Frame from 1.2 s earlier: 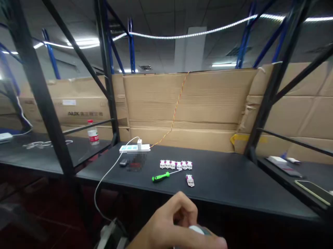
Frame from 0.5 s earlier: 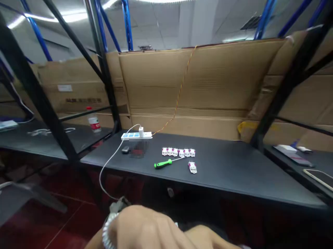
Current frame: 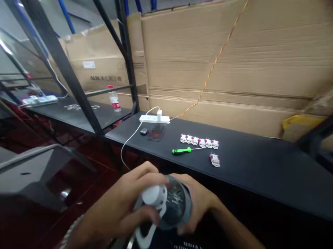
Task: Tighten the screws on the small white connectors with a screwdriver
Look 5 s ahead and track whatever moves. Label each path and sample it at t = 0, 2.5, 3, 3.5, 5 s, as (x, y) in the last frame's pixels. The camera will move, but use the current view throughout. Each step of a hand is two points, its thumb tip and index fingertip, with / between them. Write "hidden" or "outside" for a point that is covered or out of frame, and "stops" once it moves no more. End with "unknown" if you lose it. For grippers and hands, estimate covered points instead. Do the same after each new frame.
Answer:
green and black screwdriver: (186, 150) (186, 150) (180, 149) (273, 144) (248, 151)
translucent drinking bottle with white lid: (170, 203) (151, 182) stops
left hand: (161, 222)/(166, 191) (146, 186)/(145, 189) unknown
right hand: (178, 235)/(159, 181) (190, 203)/(181, 201) (179, 151)/(175, 148) (284, 137)/(306, 125) (257, 146)/(269, 137)

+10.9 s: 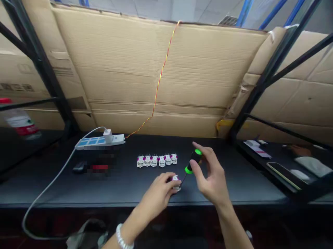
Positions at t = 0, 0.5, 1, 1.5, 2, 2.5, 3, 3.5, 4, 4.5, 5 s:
green and black screwdriver: (191, 166) (191, 165) (193, 165) (194, 165) (197, 166) (201, 167) (209, 166) (219, 165) (227, 163) (223, 164) (222, 164)
left hand: (174, 189)/(181, 184) (174, 189)/(181, 185) (174, 189)/(181, 184) (174, 189)/(181, 184) (173, 188)/(181, 184) (173, 188)/(181, 183) (174, 186)/(177, 190) (180, 177)/(182, 181) (186, 171)/(185, 173) (173, 189)/(180, 181) (184, 184)/(190, 175)
right hand: (194, 160)/(193, 144) (196, 161)/(194, 144) (197, 161)/(198, 143) (200, 161)/(200, 143) (201, 162)/(206, 145) (205, 163)/(211, 147) (212, 162)/(219, 147) (225, 160)/(232, 146) (233, 160)/(241, 146) (228, 158)/(236, 144) (226, 159)/(233, 145)

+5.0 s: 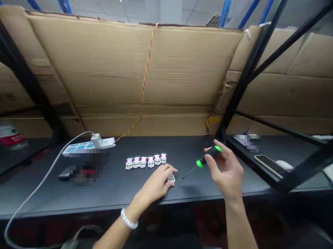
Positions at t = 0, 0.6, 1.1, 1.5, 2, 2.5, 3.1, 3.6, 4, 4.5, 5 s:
green and black screwdriver: (203, 160) (205, 160) (183, 164) (182, 165) (181, 167) (181, 167) (177, 168) (170, 168) (173, 167) (172, 167) (169, 165)
small white and purple connector: (171, 178) (171, 178) (169, 183) (169, 185) stops
left hand: (172, 183)/(178, 173) (173, 184)/(179, 173) (168, 191)/(173, 178) (167, 189)/(173, 178) (167, 189)/(173, 179) stops
right hand: (205, 155)/(213, 141) (207, 154)/(215, 140) (184, 160)/(188, 145) (184, 162)/(188, 146) (183, 163)/(187, 147) (183, 165)/(188, 147) (176, 166)/(178, 151) (169, 169)/(169, 156) (175, 164)/(175, 152) (173, 161)/(173, 146) (174, 160)/(169, 145)

